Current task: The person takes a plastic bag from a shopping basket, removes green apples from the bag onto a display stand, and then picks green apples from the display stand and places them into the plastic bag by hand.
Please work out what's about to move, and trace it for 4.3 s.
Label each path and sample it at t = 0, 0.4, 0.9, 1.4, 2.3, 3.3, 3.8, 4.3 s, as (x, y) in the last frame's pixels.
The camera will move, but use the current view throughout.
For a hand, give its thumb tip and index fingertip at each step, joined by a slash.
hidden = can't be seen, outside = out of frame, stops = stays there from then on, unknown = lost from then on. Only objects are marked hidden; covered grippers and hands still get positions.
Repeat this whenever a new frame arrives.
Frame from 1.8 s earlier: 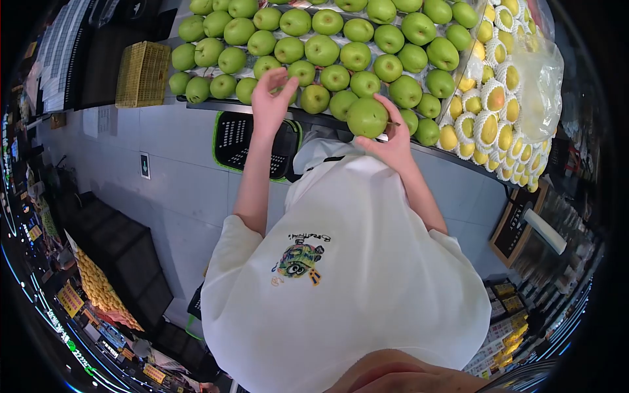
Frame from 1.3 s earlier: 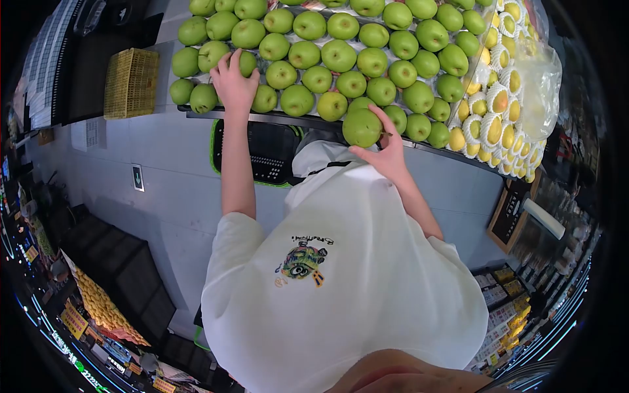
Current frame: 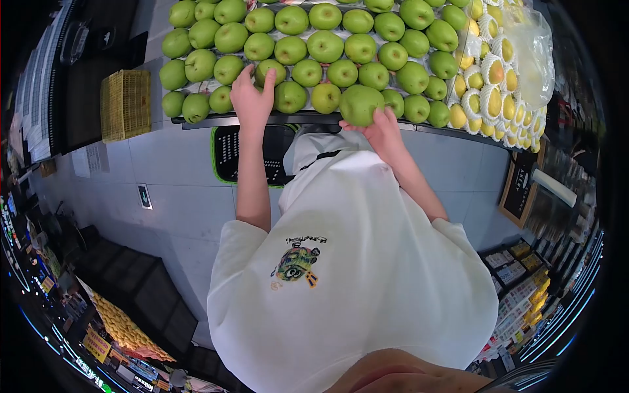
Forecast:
large green apple: (362, 105) (365, 108) (364, 113) (340, 104) (363, 125) (457, 123) (456, 132) (453, 137)
left hand: (278, 74)/(252, 65) (358, 130)/(334, 74) (376, 139)/(356, 81) (361, 122)/(327, 79) (359, 144)/(357, 105) (393, 123)/(405, 95) (414, 93)/(430, 84) (411, 84)/(430, 78)
right hand: (371, 111)/(359, 90) (389, 104)/(355, 105) (394, 104)/(351, 110) (380, 101)/(356, 107) (353, 142)/(369, 105) (463, 122)/(462, 118) (462, 131)/(462, 129) (457, 136)/(457, 133)

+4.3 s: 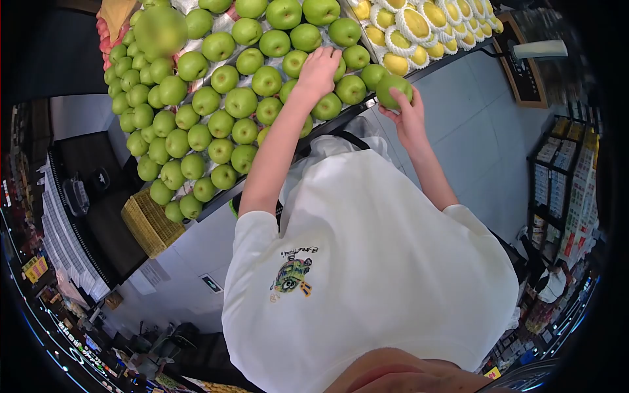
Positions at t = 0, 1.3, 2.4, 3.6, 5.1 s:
large green apple: (394, 91) (391, 91) (383, 86) (319, 100) (306, 108)
clear plastic bag: hidden outside (337, 54) stops
left hand: (327, 74)/(337, 55) outside (299, 92)/(305, 75) (317, 126)/(316, 80) (283, 100)/(302, 95)
right hand: (394, 88)/(398, 82) (393, 86)/(394, 83) (410, 72)/(366, 80) (338, 96)/(332, 58) (303, 139)/(307, 81)

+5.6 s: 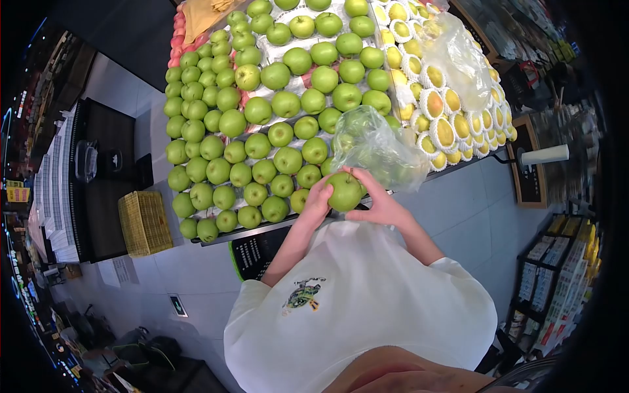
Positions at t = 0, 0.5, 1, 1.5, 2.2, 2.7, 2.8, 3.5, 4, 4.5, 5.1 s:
large green apple: (343, 192) (346, 194) (351, 194) (351, 197) (352, 193) (326, 185) (325, 185) (303, 176) (289, 102) stops
green apple: (298, 61) (298, 61) (298, 61) (298, 61) (298, 61) (298, 61) (298, 61) (298, 61) (295, 59) (293, 57) (291, 47)
left hand: (329, 183)/(342, 173) (338, 200)/(341, 172) (341, 190)/(347, 180) (343, 192)/(348, 185) (346, 198)/(339, 173) (340, 200)/(324, 169) (339, 201)/(324, 169) (313, 179)/(298, 165) (304, 97)/(268, 81) stops
right hand: (346, 216)/(348, 167) (341, 212)/(342, 175) (344, 209)/(349, 177) (344, 210)/(350, 177) (349, 209)/(360, 159) (329, 204)/(320, 165) (330, 205)/(318, 167) (320, 188)/(317, 144) (297, 73)/(294, 43) (293, 71)/(293, 47) (289, 56)/(299, 32)

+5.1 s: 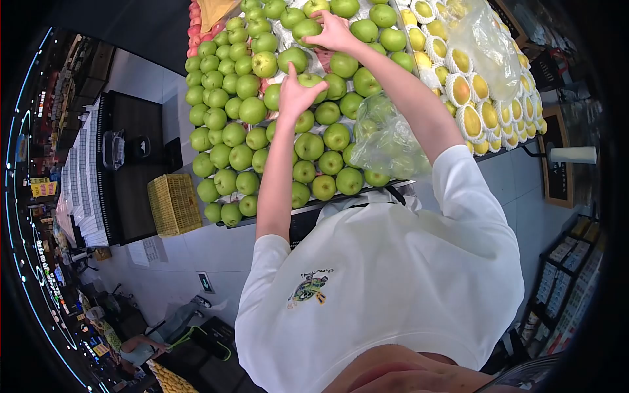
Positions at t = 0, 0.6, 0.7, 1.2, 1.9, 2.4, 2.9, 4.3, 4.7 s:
green apple: (307, 31) (309, 30) (308, 34) (305, 44) hidden hidden (304, 50) (310, 53) (311, 52)
right hand: (304, 41)/(313, 16) (307, 44)/(307, 13) (308, 52)/(302, 22) (317, 58)/(295, 36) (313, 51)/(297, 39) (317, 61)/(298, 39) (320, 66)/(293, 44) (331, 67)/(299, 38) (325, 66)/(305, 40)

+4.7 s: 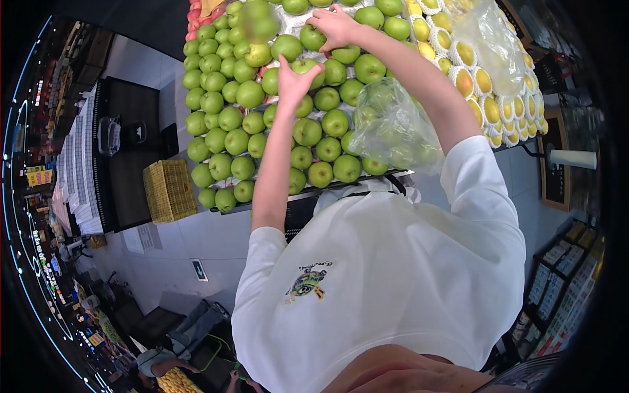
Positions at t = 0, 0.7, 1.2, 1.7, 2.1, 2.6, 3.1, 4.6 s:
large green apple: (307, 73) (306, 77) (316, 115) stops
left hand: (323, 67)/(277, 56) (322, 75)/(278, 58) (332, 121)/(306, 101) (331, 118)/(307, 97) (274, 68)/(245, 59) (267, 62)/(248, 43) (267, 57)/(245, 44) unknown
right hand: (326, 52)/(307, 24) (284, 53)/(267, 30) (285, 58)/(272, 41) (288, 57)/(274, 40) (294, 60)/(276, 41) (287, 61)/(285, 36) (284, 63)/(289, 34) unknown

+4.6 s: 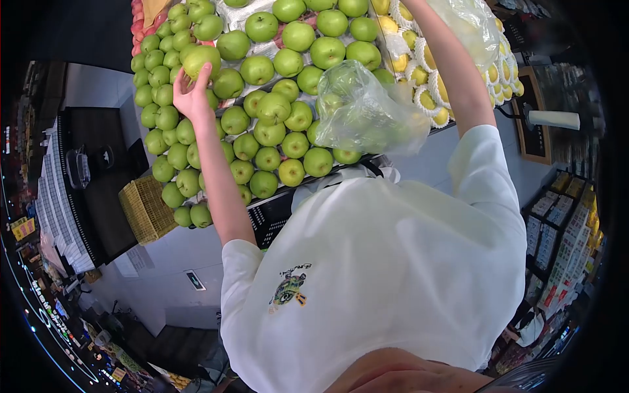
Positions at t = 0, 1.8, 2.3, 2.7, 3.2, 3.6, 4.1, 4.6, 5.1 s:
yellowish-green apple: hidden hidden hidden hidden (345, 110) (344, 113) (345, 126) stops

